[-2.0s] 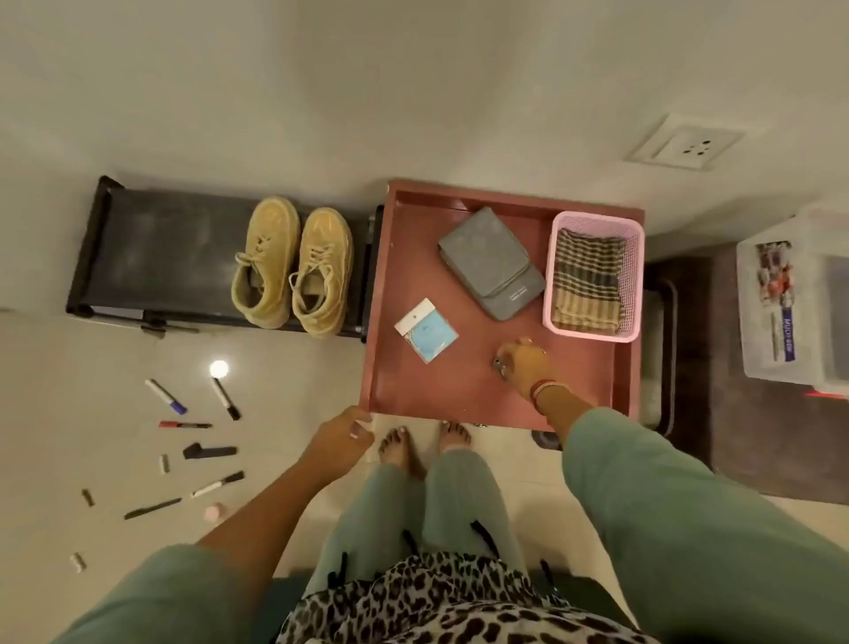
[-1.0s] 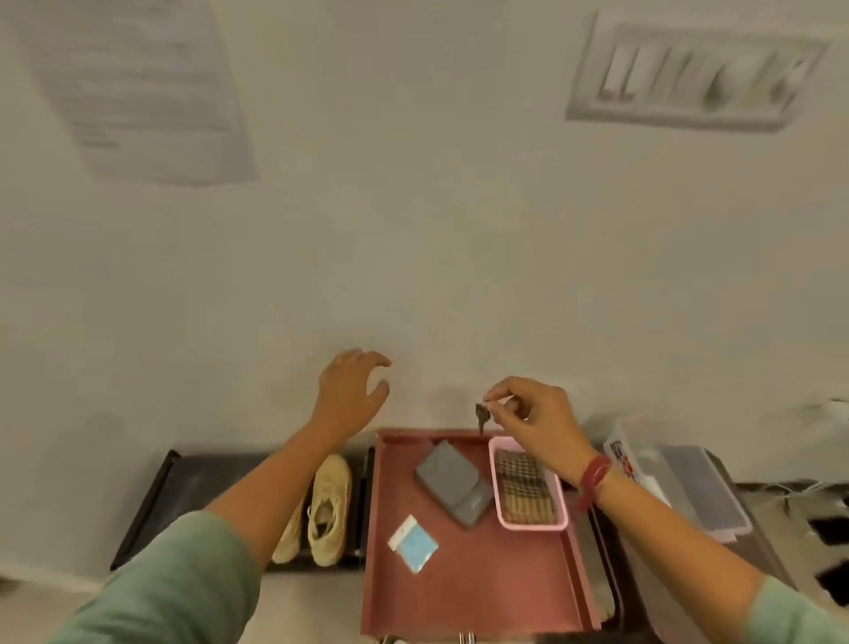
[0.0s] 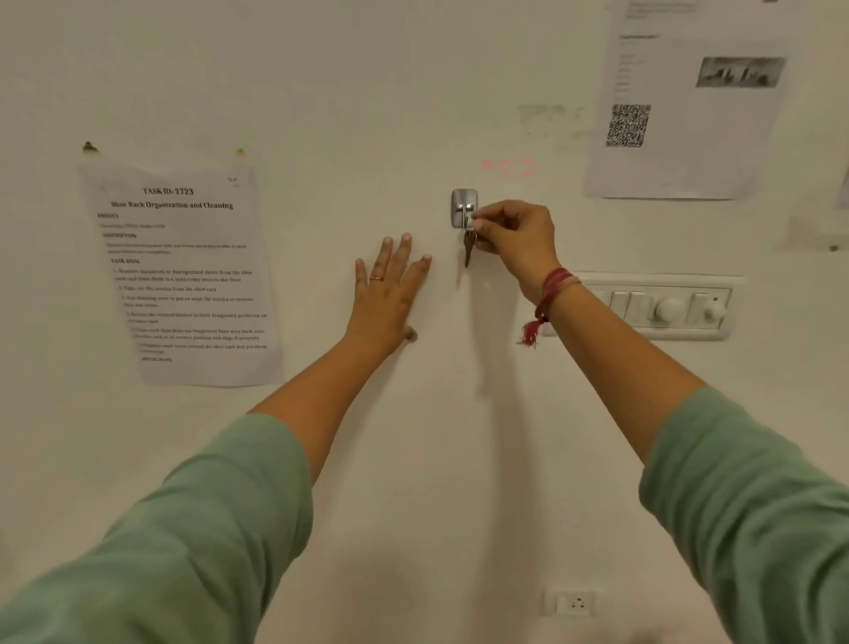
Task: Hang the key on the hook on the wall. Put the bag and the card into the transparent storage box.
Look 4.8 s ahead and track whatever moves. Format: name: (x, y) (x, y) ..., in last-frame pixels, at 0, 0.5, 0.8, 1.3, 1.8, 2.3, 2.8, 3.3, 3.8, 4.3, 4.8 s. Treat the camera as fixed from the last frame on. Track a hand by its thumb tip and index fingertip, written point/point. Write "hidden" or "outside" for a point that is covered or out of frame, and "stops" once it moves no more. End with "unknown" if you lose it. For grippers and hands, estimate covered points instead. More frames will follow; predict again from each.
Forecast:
left hand: (414, 336)/(419, 253) (413, 336)/(418, 253) (414, 337)/(419, 252) (408, 565)/(389, 501) outside outside outside outside outside outside outside
right hand: (477, 226)/(475, 219) (477, 226)/(479, 226) (506, 260)/(510, 260) (531, 597)/(535, 601) outside outside outside outside outside outside outside

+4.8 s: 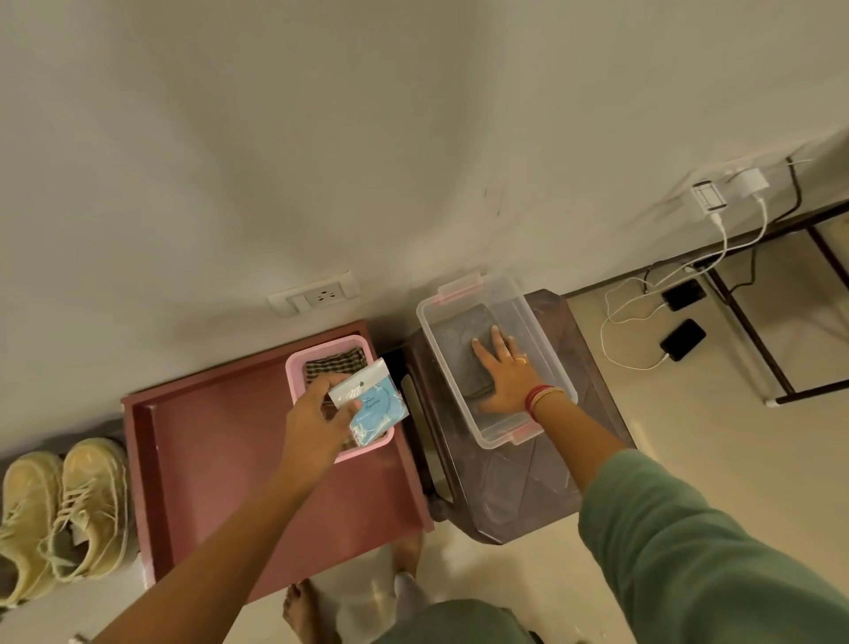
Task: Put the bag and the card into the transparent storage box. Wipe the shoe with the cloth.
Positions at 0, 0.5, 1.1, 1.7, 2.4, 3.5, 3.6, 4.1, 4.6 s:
blue card packet with white header: (370, 402) (382, 401) (476, 335) (461, 340) hidden hidden hidden hidden hidden
checkered cloth: (337, 374) (337, 374) (337, 374) (337, 374) (328, 398) (307, 546) (308, 547) (286, 535) (289, 540)
left hand: (354, 401)/(350, 382) (368, 399)/(360, 381) (383, 398)/(358, 356) (294, 463)/(290, 440) (257, 552)/(240, 495) (252, 595)/(234, 569) (206, 627)/(191, 605) (126, 587)/(51, 567) (88, 605)/(24, 593)
right hand: (475, 407)/(475, 339) (487, 387)/(466, 348) (482, 338)/(493, 310) (396, 367)/(397, 368) (322, 382)/(319, 372) (275, 576)/(264, 547) (274, 575)/(262, 547) (239, 565)/(229, 534) (263, 560)/(231, 549)

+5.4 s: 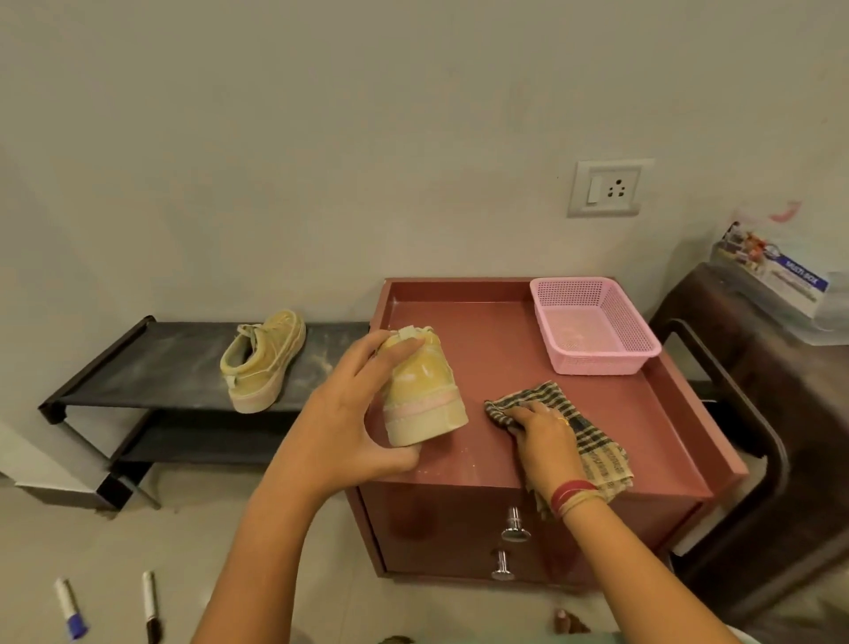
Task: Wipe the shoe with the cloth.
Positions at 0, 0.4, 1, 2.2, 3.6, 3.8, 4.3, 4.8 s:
checkered cloth: (568, 430) (496, 365) (382, 378) (401, 369) (419, 409) (373, 404) (386, 415) (385, 410)
yellow sneaker: (421, 385) (423, 396) (379, 426) (403, 415) (370, 415) (376, 409) (376, 413) (378, 417)
left hand: (418, 451)/(427, 341) (418, 458)/(405, 342) (372, 458)/(349, 349) (378, 475)/(362, 356) (339, 478)/(321, 375) (353, 468)/(320, 371) (357, 472)/(333, 377) (362, 468)/(336, 376)
right hand: (512, 422)/(504, 414) (521, 359)/(489, 321) (383, 427)/(356, 416) (418, 391)/(377, 368) (420, 398)/(387, 377) (369, 441)/(331, 425) (355, 432)/(361, 374) (390, 426)/(344, 392)

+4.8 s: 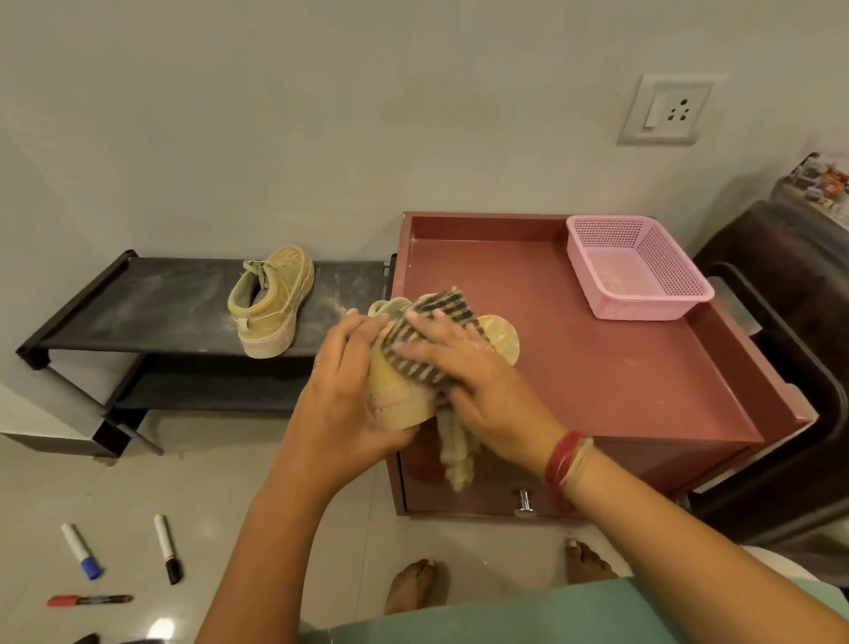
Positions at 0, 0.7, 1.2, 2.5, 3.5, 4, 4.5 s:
checkered cloth: (440, 356) (445, 347) (510, 373) (555, 359) (514, 386) (537, 398) (509, 377)
yellow sneaker: (411, 364) (414, 358) (434, 363) (446, 355) (443, 355) (459, 358) (449, 361)
left hand: (419, 419)/(388, 318) (435, 403)/(359, 270) (423, 434)/(416, 317) (425, 414)/(421, 314) (433, 407)/(431, 313) (424, 420)/(433, 325) (418, 422)/(442, 341)
right hand: (450, 373)/(398, 336) (448, 354)/(411, 312) (488, 336)/(468, 309) (542, 328)/(517, 292) (498, 374)/(469, 342) (527, 344)/(507, 323) (499, 338)/(476, 304)

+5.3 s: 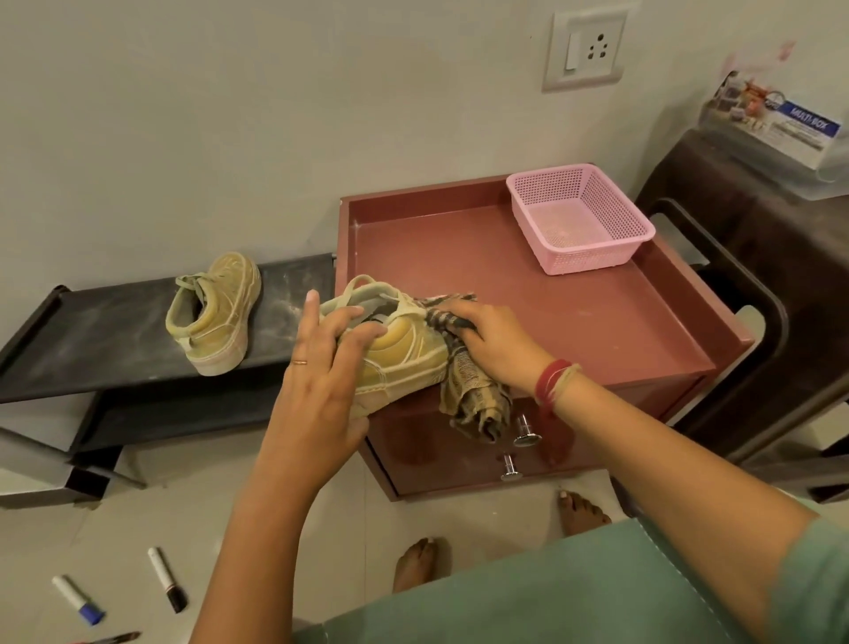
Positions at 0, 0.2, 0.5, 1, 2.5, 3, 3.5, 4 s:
checkered cloth: (464, 367) (449, 350) (484, 344) (489, 364) (505, 366) (531, 348) (485, 346) (517, 341)
yellow sneaker: (393, 348) (391, 353) (400, 348) (404, 350) stops
left hand: (368, 408)/(381, 332) (368, 409)/(376, 336) (377, 417)/(377, 332) (382, 415)/(378, 335) (399, 364)/(372, 336) (397, 359)/(370, 345) (403, 362)/(360, 312) (359, 339)/(349, 307)
right hand: (451, 324)/(422, 308) (432, 316)/(399, 289) (470, 291)/(446, 268) (480, 325)/(445, 308) (503, 352)/(469, 327) (530, 306)/(516, 279) (475, 331)/(441, 306) (505, 299)/(491, 280)

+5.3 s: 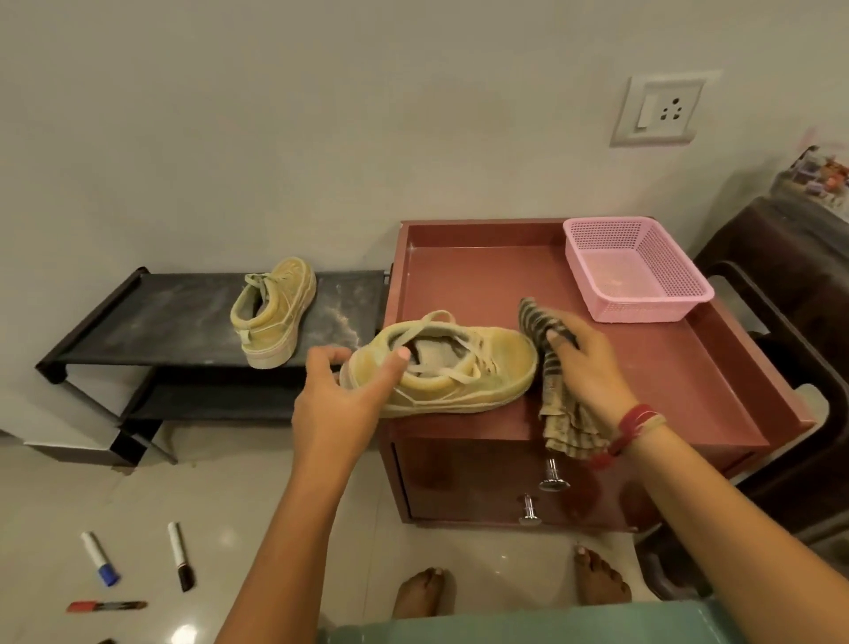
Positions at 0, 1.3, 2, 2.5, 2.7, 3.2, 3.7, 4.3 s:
checkered cloth: (554, 378) (536, 353) (529, 360) (531, 354) (535, 347) (522, 364) (455, 358) (454, 356)
yellow sneaker: (440, 368) (458, 317) (459, 325) (462, 327) (463, 328) (451, 333) (414, 352) (400, 344)
left hand: (405, 351)/(356, 347) (483, 352)/(425, 261) (494, 360)/(437, 269) (491, 362)/(437, 274) (491, 364)/(437, 276) (464, 368)/(412, 290) (427, 372)/(369, 318) (421, 365)/(359, 309)
right hand: (549, 333)/(531, 308) (515, 314)/(483, 297) (497, 307)/(467, 300) (494, 297)/(464, 293) (495, 285)/(472, 286) (491, 307)/(463, 294) (448, 362)/(422, 333) (447, 365)/(419, 338)

